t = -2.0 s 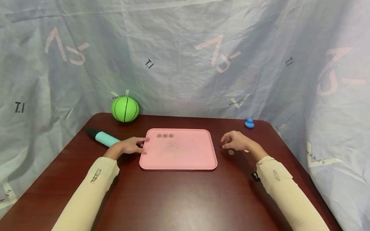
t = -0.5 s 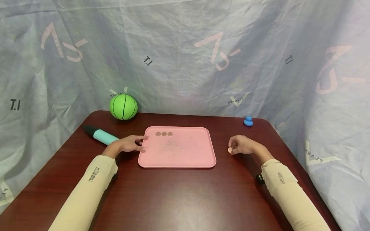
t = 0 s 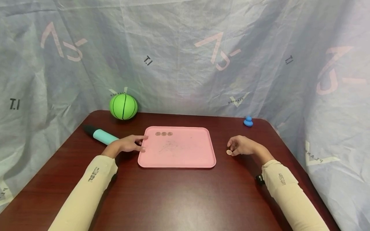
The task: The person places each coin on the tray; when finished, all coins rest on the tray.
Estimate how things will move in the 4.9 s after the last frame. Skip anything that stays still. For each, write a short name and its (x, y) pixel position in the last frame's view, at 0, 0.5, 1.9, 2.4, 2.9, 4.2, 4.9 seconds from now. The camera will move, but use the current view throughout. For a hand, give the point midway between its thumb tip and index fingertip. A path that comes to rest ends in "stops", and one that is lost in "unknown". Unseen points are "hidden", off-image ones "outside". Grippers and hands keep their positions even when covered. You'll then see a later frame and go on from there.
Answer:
small copper coin: (229, 152) (229, 153) (229, 153) (227, 153) (220, 147) (181, 134) (181, 134)
right hand: (232, 152) (231, 154) (232, 155) (230, 154) (222, 148) (183, 134) (182, 135)

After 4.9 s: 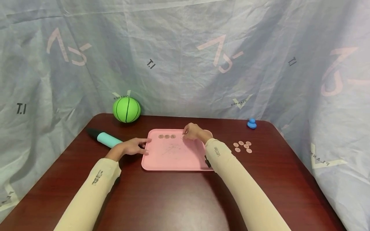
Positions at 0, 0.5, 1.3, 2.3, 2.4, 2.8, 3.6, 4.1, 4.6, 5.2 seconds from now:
right hand: (185, 137) (183, 137) (181, 137) (196, 135) (200, 136) (216, 138) (237, 143) stops

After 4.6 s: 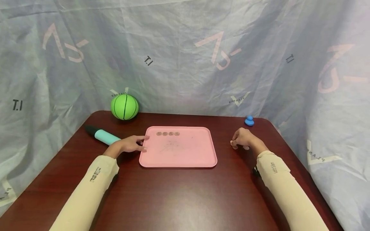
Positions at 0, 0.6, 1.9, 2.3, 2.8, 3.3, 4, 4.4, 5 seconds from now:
small copper coin: (232, 142) (232, 143) (229, 142) (229, 142) (223, 140) (208, 138) (196, 132) (189, 133) (184, 134)
right hand: (234, 144) (233, 143) (232, 143) (232, 143) (225, 140) (210, 137) (198, 133) (192, 133) (187, 135)

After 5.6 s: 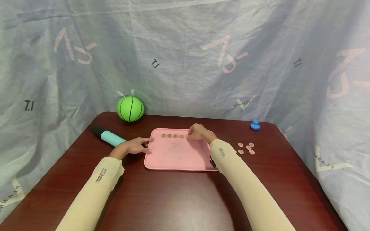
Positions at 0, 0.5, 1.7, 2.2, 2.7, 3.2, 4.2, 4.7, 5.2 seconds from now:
small copper coin: (241, 151) hidden (240, 152) (240, 151) (239, 151) (235, 151) (234, 152) (229, 148) (211, 149)
right hand: (189, 137) (198, 136) (243, 151) (242, 152) (241, 151) (237, 152) (237, 153) (230, 151) (215, 147)

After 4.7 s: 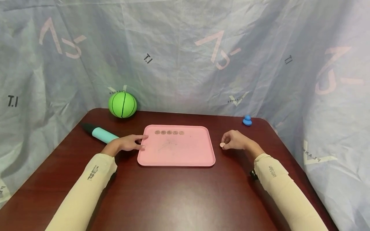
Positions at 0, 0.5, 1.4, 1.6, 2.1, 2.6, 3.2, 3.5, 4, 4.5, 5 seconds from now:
small copper coin: (222, 144) (205, 145) (181, 136) (174, 136) (164, 138) (160, 138) stops
right hand: (224, 147) (208, 143) (183, 136) (176, 136) (166, 138) (162, 140) (159, 140) (159, 139) (162, 139) (160, 139) (171, 134)

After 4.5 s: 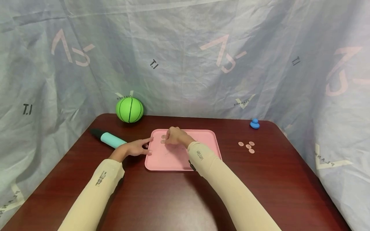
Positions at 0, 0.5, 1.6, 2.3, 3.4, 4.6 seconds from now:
right hand: (167, 143) (177, 138) (232, 140) (243, 144) (243, 145) (236, 144)

